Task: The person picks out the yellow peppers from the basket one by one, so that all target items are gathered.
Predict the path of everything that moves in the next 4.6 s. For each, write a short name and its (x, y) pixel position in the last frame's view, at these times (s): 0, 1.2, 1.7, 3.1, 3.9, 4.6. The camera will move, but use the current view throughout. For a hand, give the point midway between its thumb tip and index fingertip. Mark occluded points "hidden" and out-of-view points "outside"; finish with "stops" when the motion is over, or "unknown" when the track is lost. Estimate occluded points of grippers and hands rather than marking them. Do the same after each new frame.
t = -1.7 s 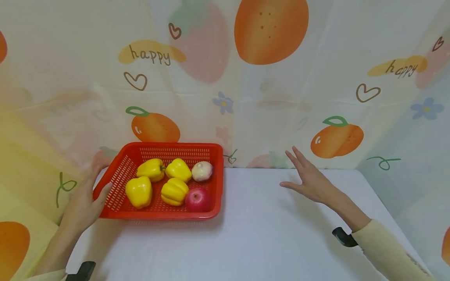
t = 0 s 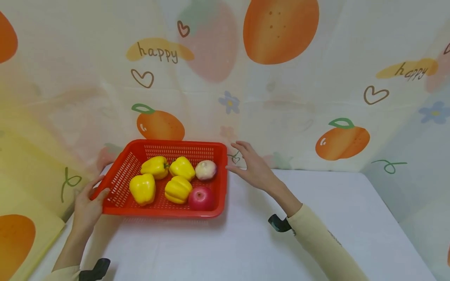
yellow bell pepper: (178, 190) (178, 190) (174, 192) (180, 174) (227, 154) (244, 164)
right hand: (224, 156) (167, 178) (163, 189) (176, 174) (222, 153) (239, 163)

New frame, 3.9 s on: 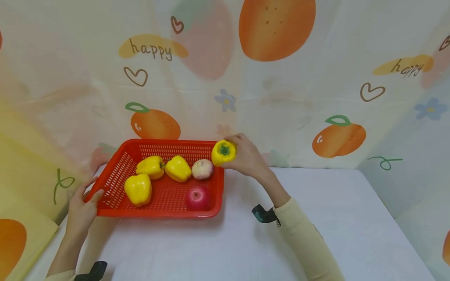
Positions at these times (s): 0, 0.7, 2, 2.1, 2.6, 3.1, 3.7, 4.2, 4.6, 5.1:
yellow bell pepper: (224, 153) (241, 163) (241, 170) stops
yellow bell pepper: (178, 169) (178, 169) (178, 169) (178, 169) (178, 169) (178, 169) (175, 170) (175, 171) (172, 169) (170, 158)
right hand: (218, 152) (236, 162) (230, 148) (226, 147) (204, 149) (182, 155) (165, 165) (168, 165) (166, 164) (167, 157)

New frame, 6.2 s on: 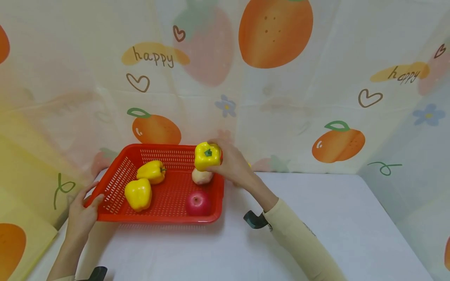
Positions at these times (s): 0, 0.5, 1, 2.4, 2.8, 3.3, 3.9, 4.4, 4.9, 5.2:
yellow bell pepper: (208, 156) (230, 155) (254, 153) (270, 173) stops
right hand: (204, 156) (223, 154) (248, 153) (265, 165) (257, 154) (227, 149) (188, 152) (153, 168) (142, 179) (136, 182)

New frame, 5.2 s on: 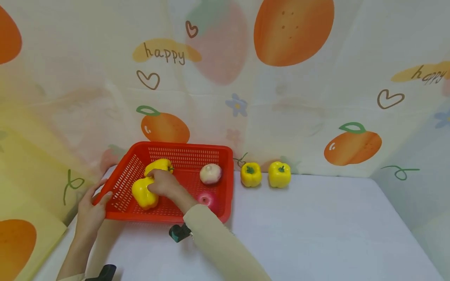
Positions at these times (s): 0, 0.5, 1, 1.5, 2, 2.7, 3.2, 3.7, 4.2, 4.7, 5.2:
yellow bell pepper: (145, 193) (141, 200) (140, 199) (142, 196) (151, 191) (181, 176) (199, 169) (217, 169) (247, 161) (278, 158) (302, 161)
right hand: (144, 181) (141, 196) (141, 197) (139, 189) (147, 185) (175, 173) (193, 166) (211, 167) (240, 161) (271, 157) (295, 159)

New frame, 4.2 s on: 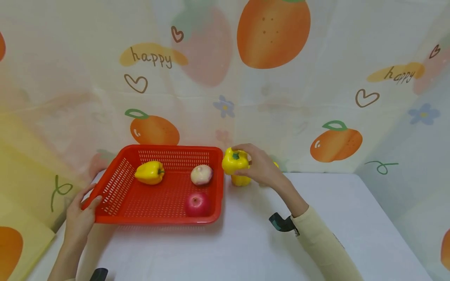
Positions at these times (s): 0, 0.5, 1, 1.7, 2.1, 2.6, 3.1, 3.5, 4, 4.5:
yellow bell pepper: (236, 161) (264, 157) (288, 159) (296, 172) stops
right hand: (229, 161) (258, 156) (282, 158) (290, 169) (291, 169) (293, 168) (282, 157) (265, 155) (243, 154) (214, 156)

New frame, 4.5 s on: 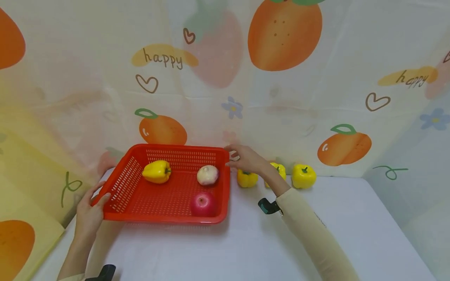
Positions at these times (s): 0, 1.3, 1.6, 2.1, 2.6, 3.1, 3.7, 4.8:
yellow bell pepper: (157, 172) (157, 172) (157, 172) (154, 171) (152, 174) (158, 170) (159, 162) (216, 150)
right hand: (221, 157) (172, 162) (164, 166) (158, 170) (153, 169) (155, 166) (154, 160) (210, 149)

